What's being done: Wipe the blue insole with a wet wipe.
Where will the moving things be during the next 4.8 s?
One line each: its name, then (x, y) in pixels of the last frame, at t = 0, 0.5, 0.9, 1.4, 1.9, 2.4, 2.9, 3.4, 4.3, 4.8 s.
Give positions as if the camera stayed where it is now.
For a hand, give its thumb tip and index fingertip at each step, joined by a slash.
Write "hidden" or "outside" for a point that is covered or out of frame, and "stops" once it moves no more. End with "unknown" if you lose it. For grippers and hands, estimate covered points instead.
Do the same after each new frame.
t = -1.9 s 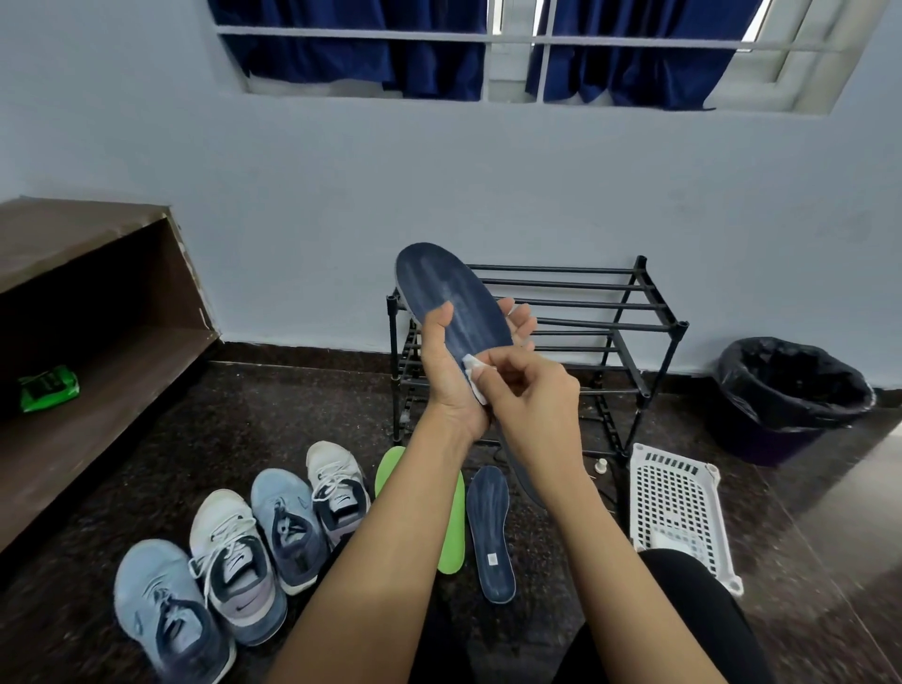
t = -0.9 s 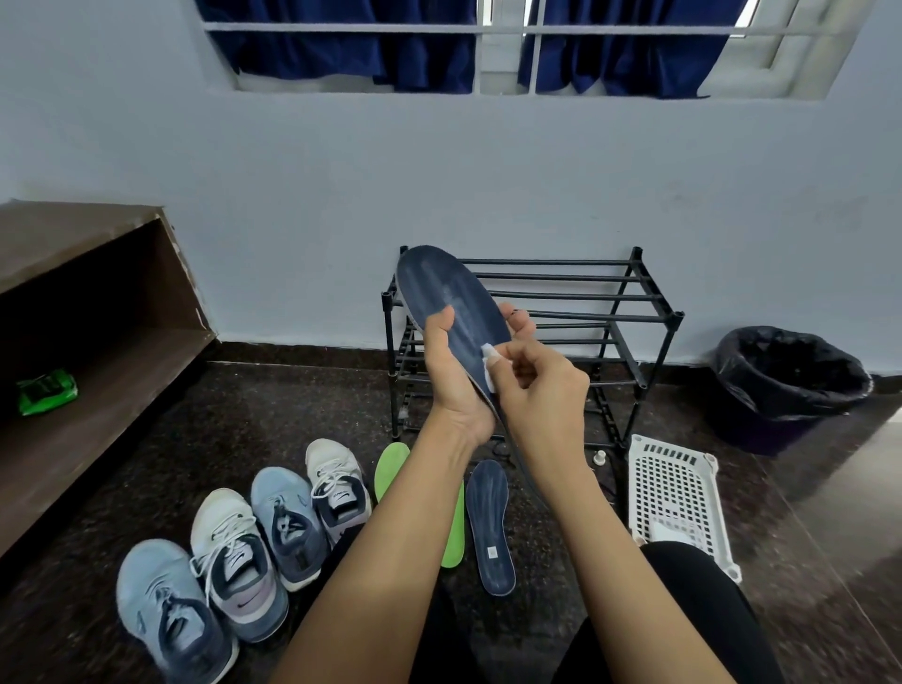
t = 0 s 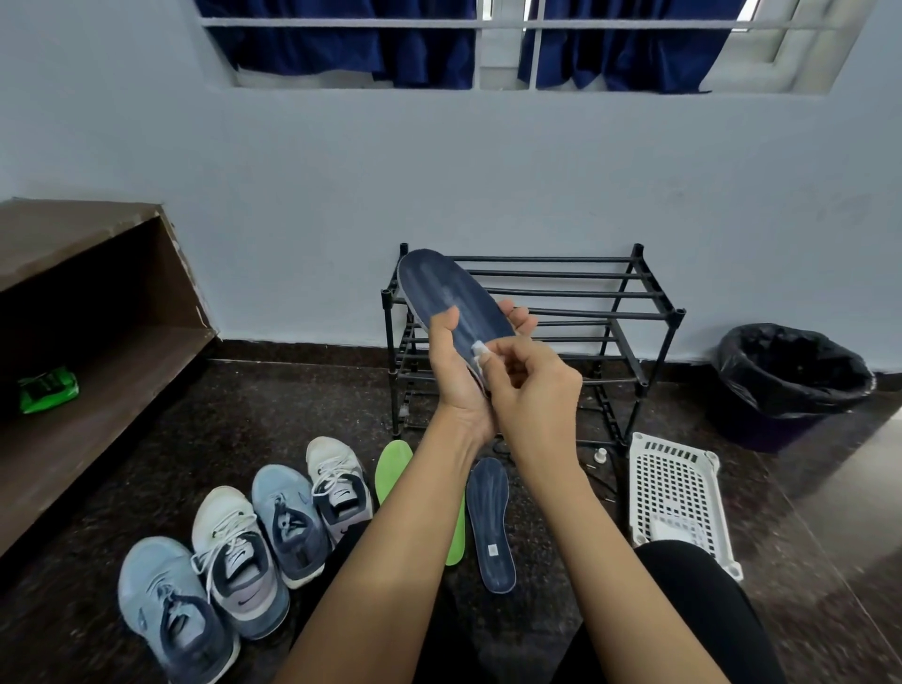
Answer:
white wet wipe: (479, 353) (467, 363) (488, 352) (476, 357) (490, 355) (486, 356) (470, 362) (461, 364) (484, 361) (465, 371)
left hand: (467, 305)/(524, 316) (459, 300)/(507, 311) (468, 294)/(515, 297) (481, 297)/(507, 302) (436, 278)/(490, 285) (454, 294)/(494, 290) (466, 299)/(502, 299) stops
right hand: (486, 352)/(486, 355) (470, 356)/(469, 358) (488, 341)/(490, 346) (480, 347)/(479, 354) (491, 343)/(491, 349) (485, 348)/(485, 356) (474, 357)/(472, 362) (462, 360)/(457, 359) (485, 357)/(484, 358) (474, 371)/(463, 365)

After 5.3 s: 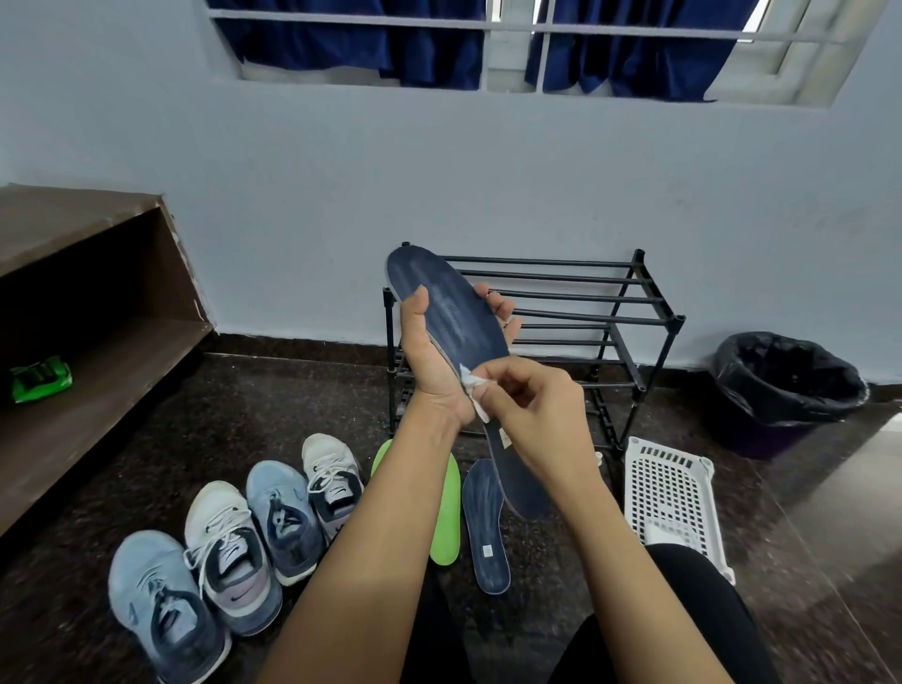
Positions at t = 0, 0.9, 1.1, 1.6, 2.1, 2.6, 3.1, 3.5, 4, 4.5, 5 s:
dark blue insole: (481, 369) (486, 375) (492, 374) (489, 381) (493, 398) (502, 400) (501, 393) (491, 400) (500, 394) (499, 399) (502, 402)
white wet wipe: (472, 386) (481, 365) (496, 350) (489, 358) (476, 384) (497, 353) (501, 349) (478, 382) (503, 346) (478, 369) (482, 368)
left hand: (448, 284)/(497, 292) (467, 292)/(499, 298) (484, 302)/(510, 304) (476, 296)/(514, 300) (462, 297)/(501, 299) (483, 305)/(528, 302) (489, 306)/(526, 304) (468, 305)/(501, 297) (477, 312)/(525, 306) (468, 292)/(515, 292) (483, 314)/(517, 297)
right hand: (475, 383)/(468, 381) (480, 357)/(481, 362) (498, 343)/(500, 347) (488, 349)/(492, 355) (472, 375)/(473, 378) (498, 347)/(502, 348) (505, 344)/(509, 347) (477, 371)/(478, 375) (507, 339)/(512, 345) (480, 361)/(483, 367) (485, 358)/(486, 364)

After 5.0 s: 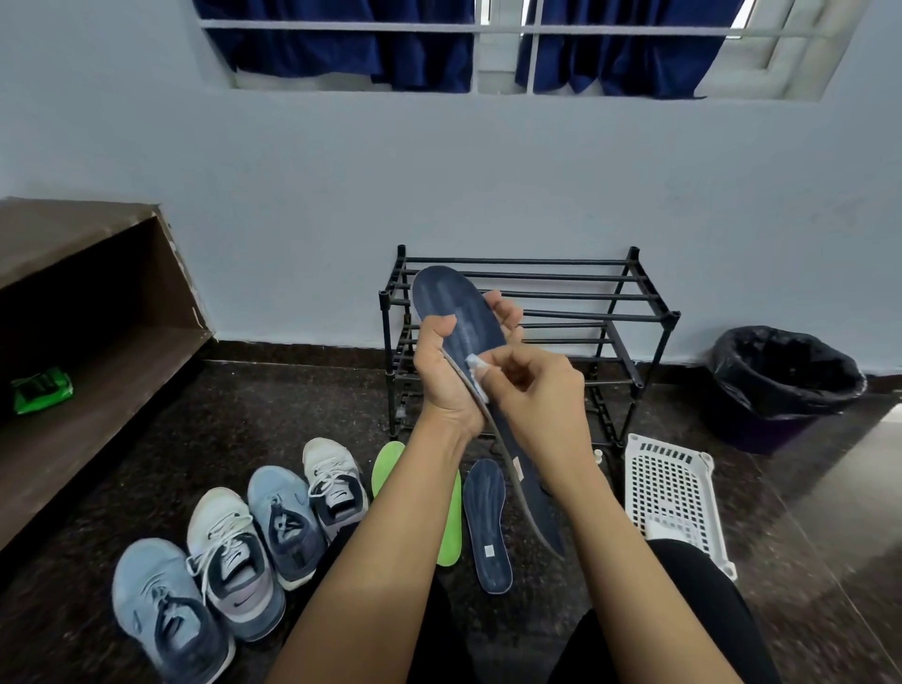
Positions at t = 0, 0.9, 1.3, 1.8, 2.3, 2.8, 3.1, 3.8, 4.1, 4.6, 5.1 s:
white wet wipe: (475, 368) (459, 369) (486, 354) (470, 353) (471, 376) (471, 389) (468, 371) (466, 355) (460, 382) (467, 368) (482, 347)
left hand: (473, 315)/(508, 298) (465, 306)/(503, 296) (466, 307)/(510, 295) (477, 308)/(523, 305) (474, 305)/(519, 305) (471, 301)/(512, 304) (481, 308)/(520, 309) (473, 307)/(510, 303) (449, 295)/(494, 298) (449, 297)/(498, 299) (475, 310)/(507, 310)
right hand: (477, 359)/(479, 364) (458, 360)/(460, 361) (487, 348)/(488, 358) (474, 352)/(473, 353) (473, 370)/(468, 368) (476, 384)/(468, 381) (481, 366)/(471, 359) (475, 356)/(473, 351) (461, 377)/(459, 374) (471, 362)/(470, 358) (485, 343)/(488, 342)

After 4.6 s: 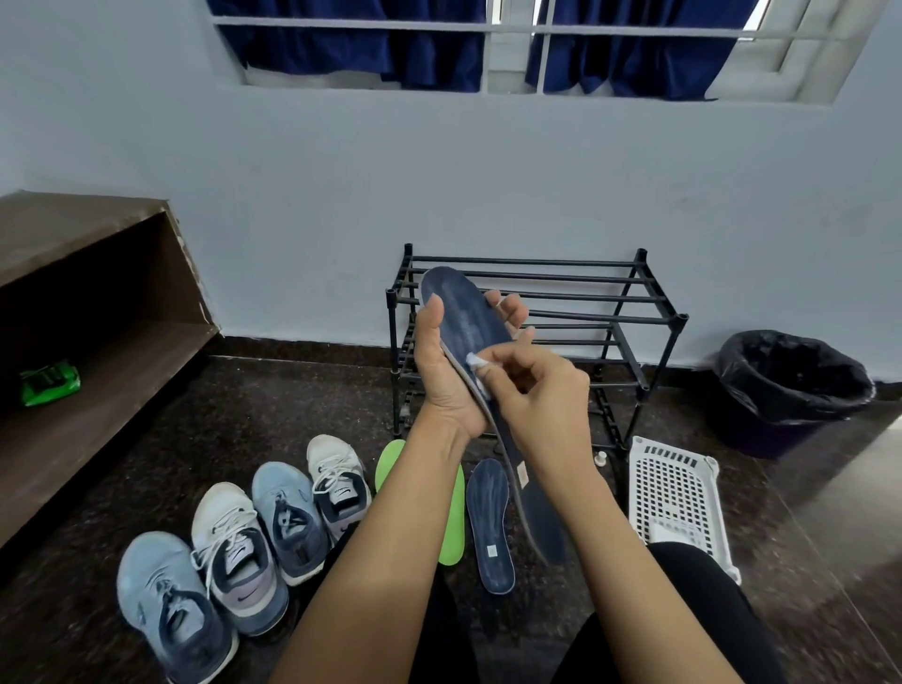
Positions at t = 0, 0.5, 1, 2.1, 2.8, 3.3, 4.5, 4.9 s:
dark blue insole: (496, 406) (505, 405) (503, 408) (504, 419) (499, 420) (505, 411) (503, 430) (510, 419)
white wet wipe: (476, 367) (492, 346) (482, 353) (476, 378) (470, 374) (494, 343) (472, 375) (508, 336)
left hand: (461, 295)/(509, 298) (487, 309)/(517, 310) (477, 303)/(510, 300) (469, 307)/(500, 301) (458, 310)/(499, 299) (480, 305)/(508, 304) (463, 306)/(495, 298) (492, 322)/(518, 308)
right hand: (481, 362)/(480, 357) (495, 343)/(498, 341) (483, 350)/(486, 350) (475, 371)/(476, 374) (470, 366)/(473, 369) (501, 345)/(501, 342) (471, 366)/(477, 372) (517, 341)/(519, 339)

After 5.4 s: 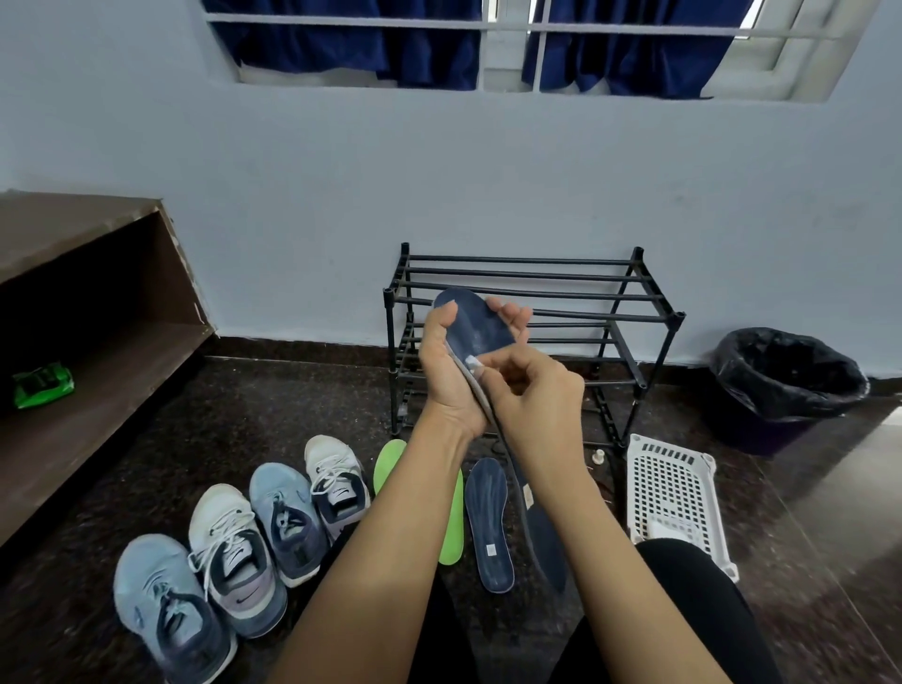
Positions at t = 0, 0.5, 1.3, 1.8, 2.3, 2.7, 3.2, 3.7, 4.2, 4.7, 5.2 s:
dark blue insole: (507, 430) (510, 440) (507, 438) (513, 440) (507, 445) (516, 442) (508, 444) (514, 443) (502, 446) stops
white wet wipe: (474, 365) (469, 372) (469, 377) (484, 351) (470, 389) (489, 346) (470, 390) (491, 342) (460, 390) (472, 347) (463, 386)
left hand: (475, 299)/(513, 305) (461, 310)/(500, 312) (456, 300)/(488, 303) (478, 308)/(504, 309) (461, 301)/(487, 304) (481, 316)/(513, 313) (456, 298)/(482, 303) (481, 318)/(503, 320) (448, 302)/(475, 307) (473, 312)/(498, 320) (460, 296)/(490, 309)
right hand: (479, 366)/(478, 367) (473, 371)/(472, 368) (474, 375)/(471, 373) (487, 349)/(490, 351) (469, 383)/(466, 382) (494, 348)/(496, 349) (470, 383)/(469, 384) (500, 347)/(498, 344) (460, 383)/(458, 383) (480, 348)/(480, 345) (465, 380)/(464, 375)

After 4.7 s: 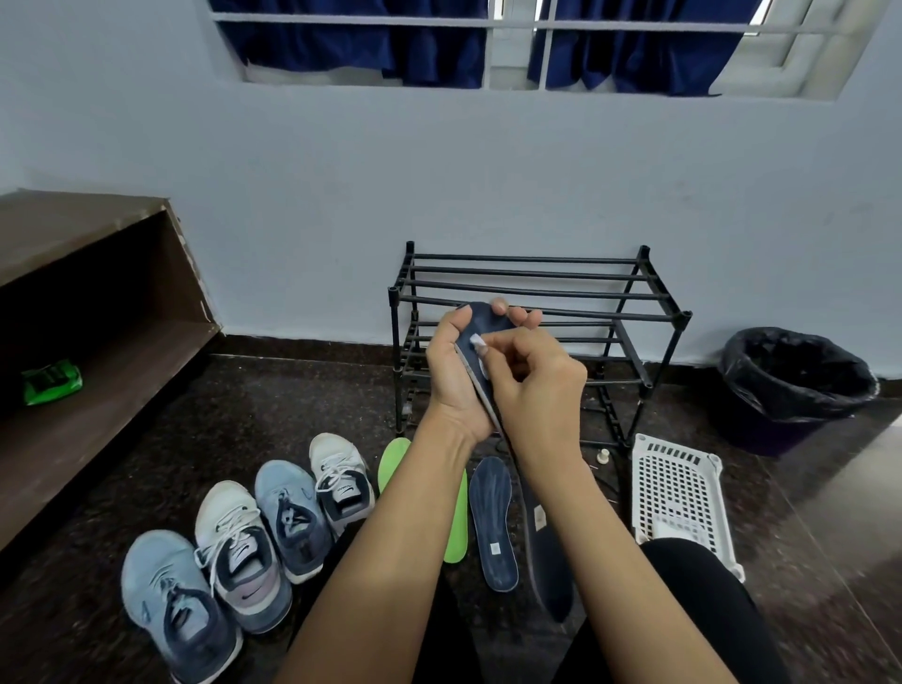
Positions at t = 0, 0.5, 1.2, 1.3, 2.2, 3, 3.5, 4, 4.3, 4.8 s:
dark blue insole: (516, 450) (511, 450) (508, 454) (507, 452) (503, 455) (509, 473) (508, 468) (509, 468) (505, 457) (510, 459)
white wet wipe: (478, 346) (469, 384) (468, 386) (470, 390) (470, 394) (466, 366) (464, 364) (464, 375) (467, 391) (480, 350)
left hand: (479, 310)/(504, 318) (466, 294)/(496, 307) (458, 299)/(487, 315) (458, 296)/(490, 313) (464, 299)/(494, 317) (476, 313)/(500, 331) (477, 306)/(504, 324) (471, 307)/(497, 324) (460, 298)/(485, 311) (471, 314)/(492, 329)
right hand: (486, 347)/(486, 343) (471, 378)/(469, 373) (473, 382)/(466, 381) (475, 387)/(469, 383) (471, 390)/(468, 387) (475, 369)/(470, 360) (469, 364)/(470, 355) (470, 377)/(466, 368) (469, 385)/(467, 381) (484, 346)/(486, 346)

